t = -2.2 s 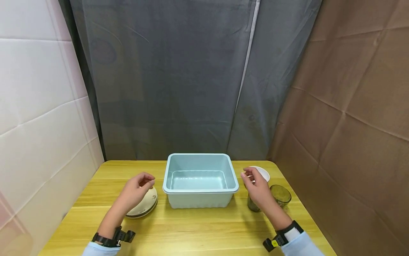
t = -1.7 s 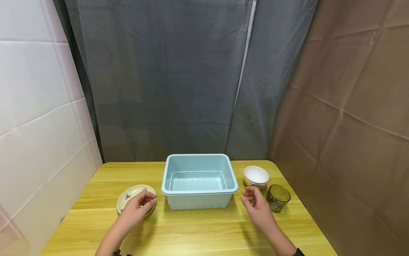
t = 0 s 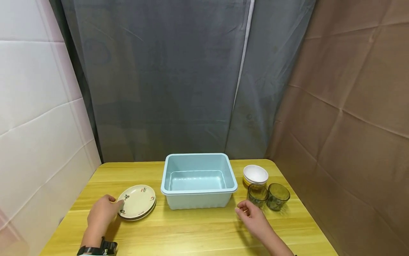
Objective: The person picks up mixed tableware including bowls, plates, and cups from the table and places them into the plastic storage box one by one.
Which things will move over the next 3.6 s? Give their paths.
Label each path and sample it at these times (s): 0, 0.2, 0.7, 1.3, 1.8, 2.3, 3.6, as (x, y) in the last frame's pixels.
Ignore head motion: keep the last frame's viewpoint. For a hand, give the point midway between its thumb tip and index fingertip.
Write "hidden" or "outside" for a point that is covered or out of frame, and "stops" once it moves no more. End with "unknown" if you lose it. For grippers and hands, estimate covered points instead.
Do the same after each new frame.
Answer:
cream plate with small floral motifs: (136, 201) (137, 201) (136, 201) (134, 202) (131, 202) (130, 198) (158, 182)
left hand: (122, 202) (124, 203) (123, 203) (119, 201) (117, 199) (116, 195) (148, 174)
right hand: (241, 208) (241, 209) (242, 211) (244, 210) (246, 207) (249, 199) (234, 176)

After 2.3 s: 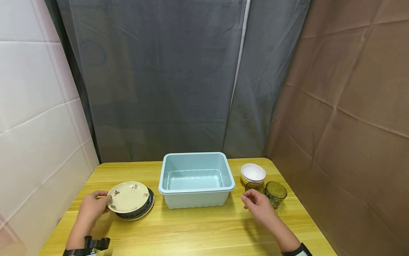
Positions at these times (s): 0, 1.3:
cream plate with small floral motifs: (128, 197) (156, 179)
left hand: (114, 195) (146, 173)
right hand: (246, 197) (231, 175)

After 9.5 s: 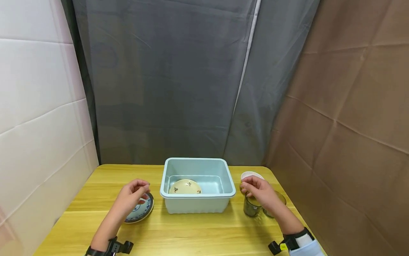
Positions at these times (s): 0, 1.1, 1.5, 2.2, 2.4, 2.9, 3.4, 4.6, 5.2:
blue and white patterned plate: (139, 207) (139, 207) (139, 207) (139, 207) (137, 205) (137, 205) (135, 205) (133, 203) (133, 195)
left hand: (153, 185) (154, 201) (145, 198) (120, 203) (121, 205) (121, 206) (118, 205) (114, 201) (115, 190)
right hand: (246, 184) (244, 202) (243, 204) (241, 212) (241, 214) (240, 215) (240, 216) (244, 212) (249, 203)

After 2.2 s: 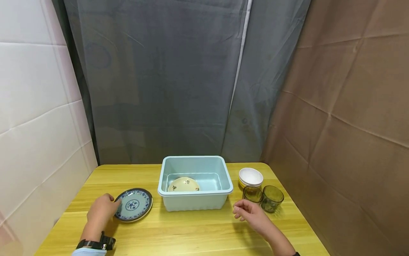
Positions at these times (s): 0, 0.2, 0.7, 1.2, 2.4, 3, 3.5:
blue and white patterned plate: (133, 204) (133, 204) (132, 204) (131, 204) (128, 203) (127, 194) (140, 191)
left hand: (119, 202) (120, 204) (120, 206) (117, 204) (113, 200) (113, 190) (129, 185)
right hand: (238, 209) (238, 210) (238, 211) (238, 213) (241, 209) (246, 199) (242, 191)

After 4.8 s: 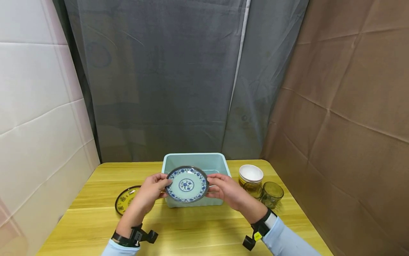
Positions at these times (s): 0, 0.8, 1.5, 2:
blue and white patterned plate: (187, 184) (196, 186) stops
left hand: (176, 181) (185, 181) (185, 181) (180, 179)

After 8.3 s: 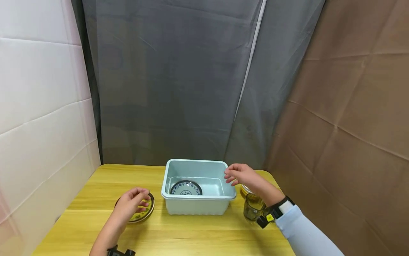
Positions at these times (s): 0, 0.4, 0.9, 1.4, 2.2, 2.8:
left hand: (154, 192) (155, 192) (153, 199) (154, 202) (124, 199) (122, 205)
right hand: (229, 174) (245, 190) (244, 206) (243, 210) (242, 214) (242, 216)

